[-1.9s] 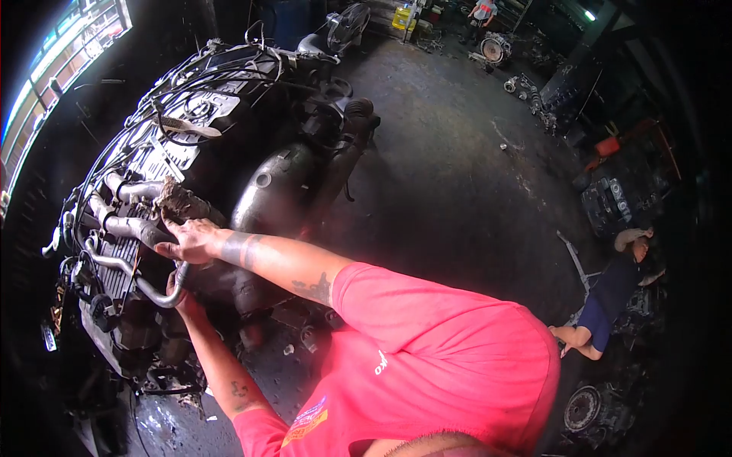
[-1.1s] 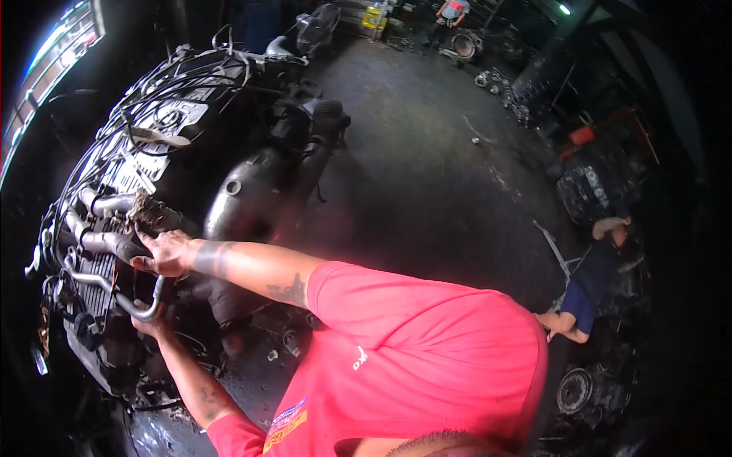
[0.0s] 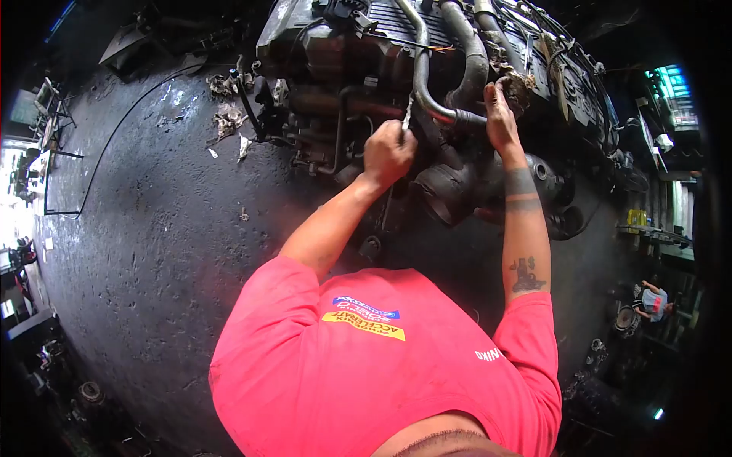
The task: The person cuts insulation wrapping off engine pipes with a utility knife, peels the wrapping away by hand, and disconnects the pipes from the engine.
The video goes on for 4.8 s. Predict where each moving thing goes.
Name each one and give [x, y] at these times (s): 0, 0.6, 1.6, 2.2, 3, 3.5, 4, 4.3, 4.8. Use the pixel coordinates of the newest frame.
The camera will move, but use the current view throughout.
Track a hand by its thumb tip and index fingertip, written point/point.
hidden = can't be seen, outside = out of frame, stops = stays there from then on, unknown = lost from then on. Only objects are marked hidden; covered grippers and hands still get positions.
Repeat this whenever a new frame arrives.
torn pale piece of insulation wrapping: [407, 115] [205, 92] hidden hidden hidden hidden hidden hidden hidden
left hand: [408, 130]/[400, 134] [200, 115]/[200, 120] [438, 130]/[429, 106] [428, 152]/[426, 136] [445, 127]/[437, 119] [441, 132]/[437, 131] [429, 128]/[428, 118] [426, 125]/[426, 115] [413, 142]/[405, 138]
right hand: [489, 83]/[502, 77] [492, 89]/[493, 72] [492, 83]/[490, 90] [495, 81]/[493, 87] [502, 83]/[496, 86] [496, 82]/[493, 86] [484, 84]/[486, 74] stops

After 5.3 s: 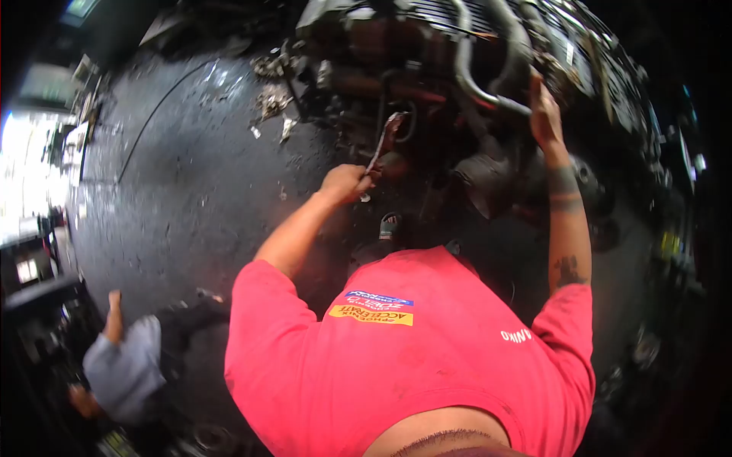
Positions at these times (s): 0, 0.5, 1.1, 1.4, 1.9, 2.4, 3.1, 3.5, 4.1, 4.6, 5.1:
narrow whitish strip of insulation wrapping: [382, 141] [240, 125] [260, 137] stops
left hand: [369, 174]/[370, 173] [275, 135]/[265, 146] [468, 164]/[469, 141] [472, 140]/[466, 124] [457, 119]/[450, 113] [467, 127]/[464, 124] [475, 113]/[466, 101] [467, 121]/[467, 109] [466, 101]/[472, 106] [468, 106]/[471, 103] [463, 109]/[467, 104]

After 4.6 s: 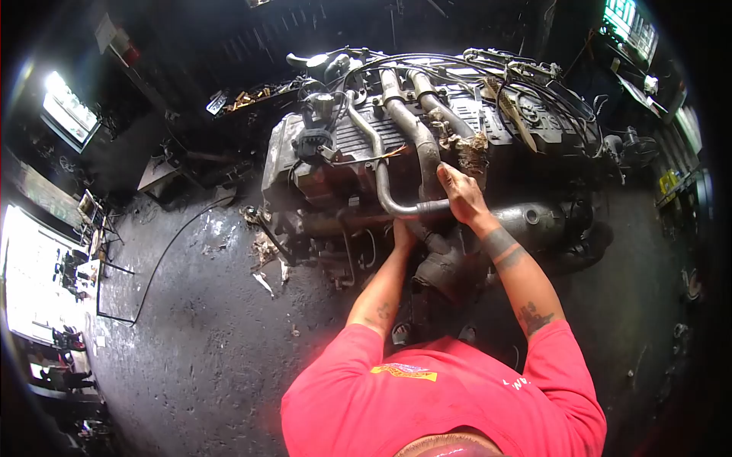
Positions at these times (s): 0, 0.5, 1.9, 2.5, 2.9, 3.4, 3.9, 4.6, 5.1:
left hand: [417, 211]/[419, 206] [411, 216]/[414, 210] [419, 218]/[413, 213] [424, 223]/[418, 216] [423, 224]/[419, 220] [426, 224]/[422, 218] [424, 223]/[423, 218] stops
right hand: [439, 165]/[443, 160] [438, 167]/[444, 160] [439, 164]/[441, 157] [442, 164]/[443, 157] [439, 167]/[443, 159] [420, 162]/[425, 145] [317, 109]/[309, 87] [325, 106]/[320, 92] [324, 112]/[323, 89]

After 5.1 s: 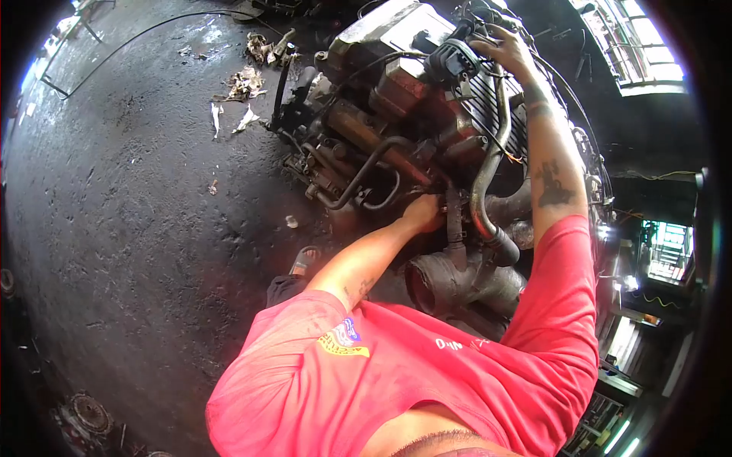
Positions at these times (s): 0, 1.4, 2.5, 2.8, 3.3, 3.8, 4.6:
short cylindrical metal fitting: [480, 37] [507, 79] [537, 255] [529, 249] [518, 241] [517, 242] [509, 244]
right hand: [476, 44]/[491, 28] [510, 98]/[524, 55] [526, 258]/[555, 242] [517, 253]/[540, 241] [517, 237]/[525, 231] [518, 238]/[526, 237] [515, 238]/[524, 240]

